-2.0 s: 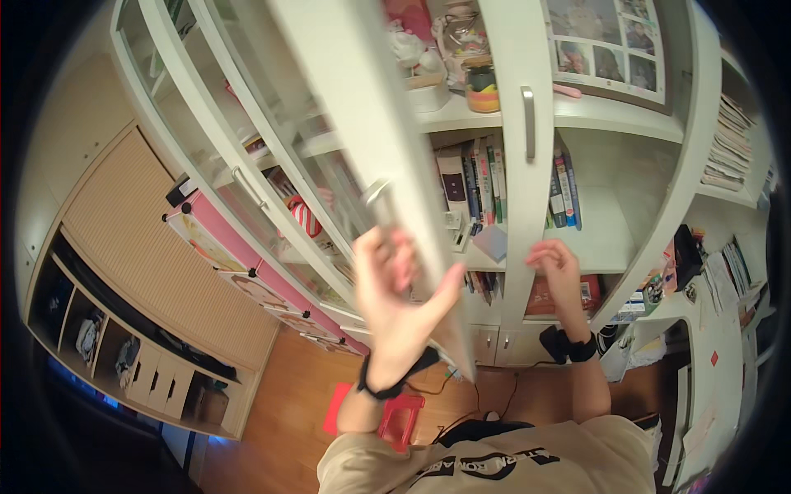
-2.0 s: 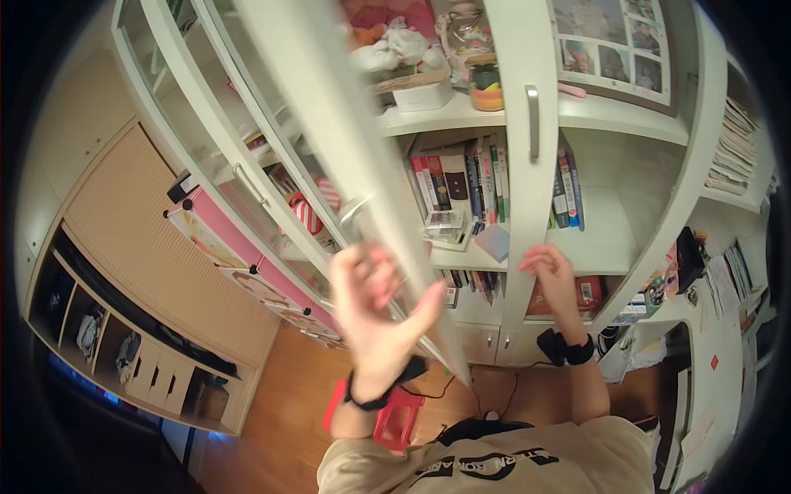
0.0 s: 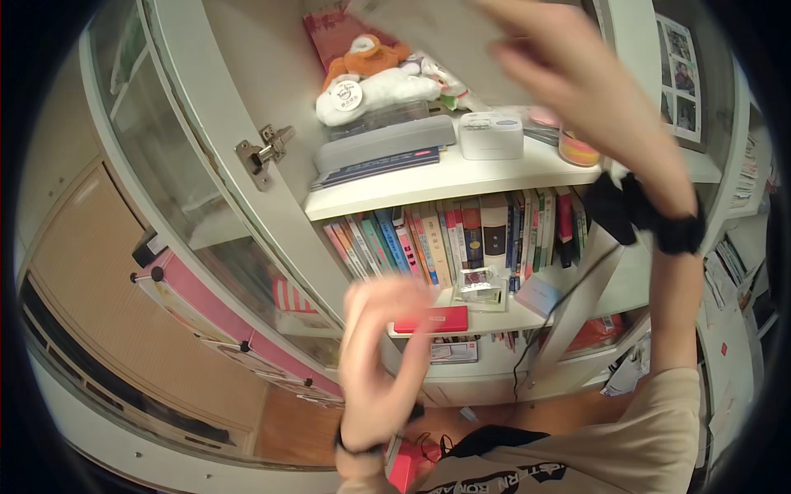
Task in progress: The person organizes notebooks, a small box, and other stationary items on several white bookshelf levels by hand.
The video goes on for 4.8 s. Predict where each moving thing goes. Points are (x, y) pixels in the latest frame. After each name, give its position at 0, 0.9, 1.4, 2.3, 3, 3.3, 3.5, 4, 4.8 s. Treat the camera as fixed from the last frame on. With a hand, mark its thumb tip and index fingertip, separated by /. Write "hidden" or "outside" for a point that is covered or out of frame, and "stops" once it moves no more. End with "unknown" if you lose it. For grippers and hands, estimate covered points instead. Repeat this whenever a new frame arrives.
plastic-wrapped beige card packs: (426, 31) (655, 294) (614, 351) (550, 350) (569, 369) (570, 372) (566, 365) (553, 362) (566, 380)
small white box: (491, 136) (451, 153) (542, 287) stops
red rectangular case: (433, 320) (433, 320) (433, 320) (430, 331) (403, 168) (369, 158) (369, 169) (373, 174) (431, 104)
long gray pencil case: (386, 142) (386, 142) (386, 142) (386, 142) (386, 142) (386, 142) (386, 142) (391, 147) (509, 123)
left hand: (426, 334)/(421, 306) (484, 189)/(413, 113) (536, 313)/(544, 269) (429, 344)/(431, 317) (374, 201)/(403, 140) (346, 180)/(371, 133) (377, 199)/(375, 140) (408, 158)/(420, 123) (447, 115)/(451, 43)
right hand: (503, 55)/(465, 8) (672, 317)/(670, 294) (634, 368)/(631, 354) (573, 358)/(569, 345) (589, 380)/(586, 371) (591, 384)/(589, 377) (586, 375)/(582, 367) (573, 375)/(568, 369) (583, 388)/(578, 380)

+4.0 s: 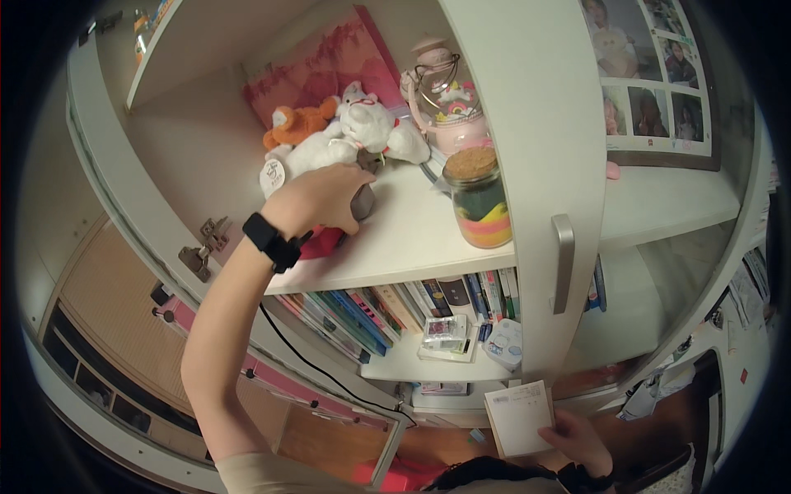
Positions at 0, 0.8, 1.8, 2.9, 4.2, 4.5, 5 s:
plastic-wrapped beige card packs: (520, 419) (532, 438) (533, 435) (540, 449) (513, 443) (510, 447) (540, 436)
red rectangular case: (319, 243) (296, 214) (260, 266) (297, 250) (293, 251) (274, 235) (369, 193)
long gray pencil case: (350, 205) (359, 231) (359, 231) (324, 168) (421, 226) stops
left hand: (350, 225)/(367, 182) (282, 244)/(246, 188) (260, 283)/(247, 235) (348, 179)/(356, 113) (333, 260)/(316, 225) (265, 246)/(246, 216) (365, 218)/(380, 191)
right hand: (538, 436)/(537, 427) (548, 450)/(547, 440) (546, 452)/(545, 436) (550, 461)/(552, 445) (527, 459)/(526, 440) (523, 460)/(522, 444) (550, 452)/(553, 432)

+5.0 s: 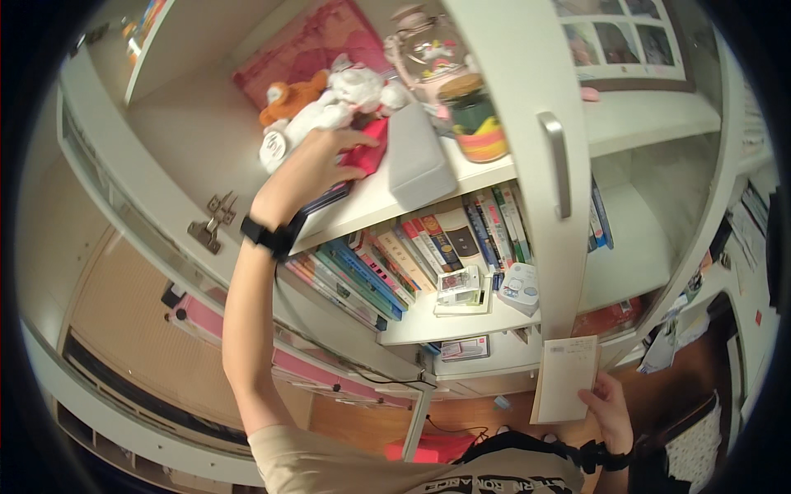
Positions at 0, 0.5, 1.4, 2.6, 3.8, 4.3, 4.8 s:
plastic-wrapped beige card packs: (566, 379) (581, 388) (568, 387) (557, 386) (565, 387) stops
long gray pencil case: (417, 156) (417, 156) (396, 162) (352, 170) (328, 152) (319, 154) (309, 174)
left hand: (365, 170)/(375, 143) (374, 154)/(370, 126) (414, 217)/(402, 165) (321, 188)/(314, 155) (301, 183)/(312, 151) (284, 175)/(301, 148) (434, 278)/(436, 261)

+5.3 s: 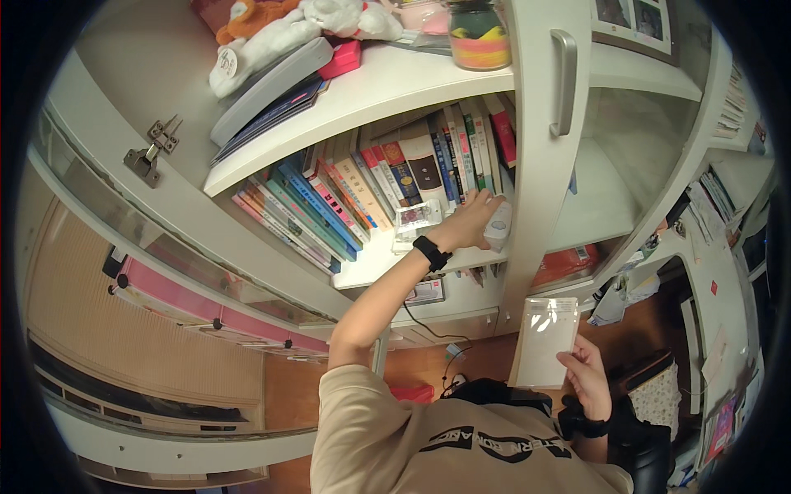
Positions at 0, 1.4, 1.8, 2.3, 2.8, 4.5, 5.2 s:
plastic-wrapped beige card packs: (545, 342) (400, 284) (323, 271) (335, 307) (315, 292) (405, 339) (387, 320)
small white box: (497, 225) (358, 259) stops
pastel pink-blue memo pad: hidden (482, 230) (482, 223) (363, 252) (238, 138) (230, 132) (230, 132)
left hand: (485, 251)/(502, 203) (395, 287)/(373, 268) (322, 270)/(299, 261) (334, 308)/(318, 299) (319, 295)/(298, 282) (388, 332)/(377, 294) (366, 315)/(375, 291)
right hand: (559, 357)/(553, 336) (443, 291)/(446, 258) (482, 237)/(488, 204) (379, 288)/(364, 211) (229, 152)/(245, 109) (307, 55)/(289, 45) (266, 150)/(248, 121)

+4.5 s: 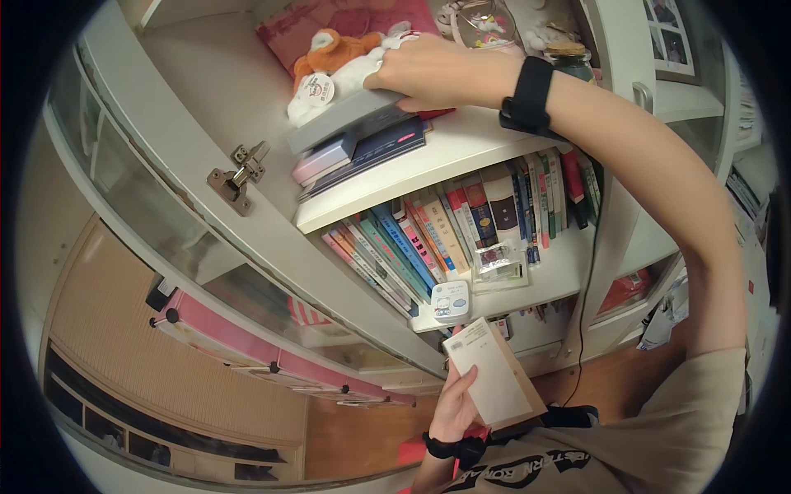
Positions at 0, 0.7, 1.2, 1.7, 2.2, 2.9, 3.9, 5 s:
plastic-wrapped beige card packs: (494, 374) (474, 358) (473, 333) (484, 361) (455, 373) (446, 411) (457, 380) (444, 391)
small white box: (451, 301) (451, 301) (451, 301) (451, 301) (452, 304) (479, 242) (373, 140) (376, 134)
left hand: (480, 369)/(464, 333) (454, 354)/(461, 330) (455, 333)/(446, 310) (454, 362)/(472, 352) (433, 390)/(426, 361) (422, 427)/(422, 404) (432, 394)/(435, 370) (422, 403)/(423, 381)
right hand: (403, 92)/(384, 80) (440, 179)/(404, 148) (501, 353)/(499, 326) (523, 345)/(505, 339) (477, 329)/(460, 302) (496, 282)/(450, 207) (387, 169)/(359, 124) (374, 121)/(385, 81)

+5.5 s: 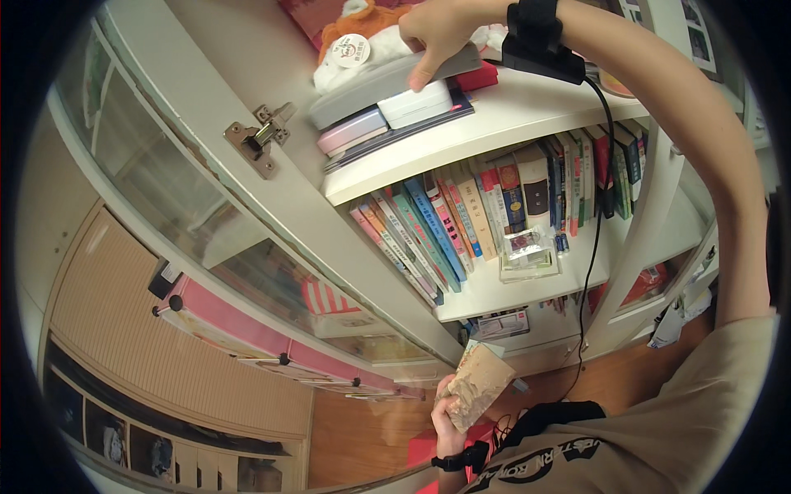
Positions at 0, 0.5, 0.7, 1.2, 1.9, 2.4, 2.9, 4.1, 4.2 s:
plastic-wrapped beige card packs: (477, 385) (481, 391) (495, 385) (495, 355) (540, 324) (499, 316) (469, 330) (386, 103) (357, 72)
left hand: (453, 397)/(453, 375) (455, 404)/(458, 382) (470, 395)/(472, 373) (478, 377)/(467, 342) (543, 351)/(532, 323) (505, 348)/(473, 306) (451, 353)/(474, 325) (460, 362)/(461, 343) (464, 362)/(468, 346)
right hand: (423, 90)/(426, 56) (424, 107)/(416, 68) (418, 103)/(416, 65) (533, 327)/(533, 270) (556, 316)/(549, 295) (581, 298)/(561, 287) (517, 361)/(511, 360) (470, 97)/(440, 75) (401, 50)/(386, 46)

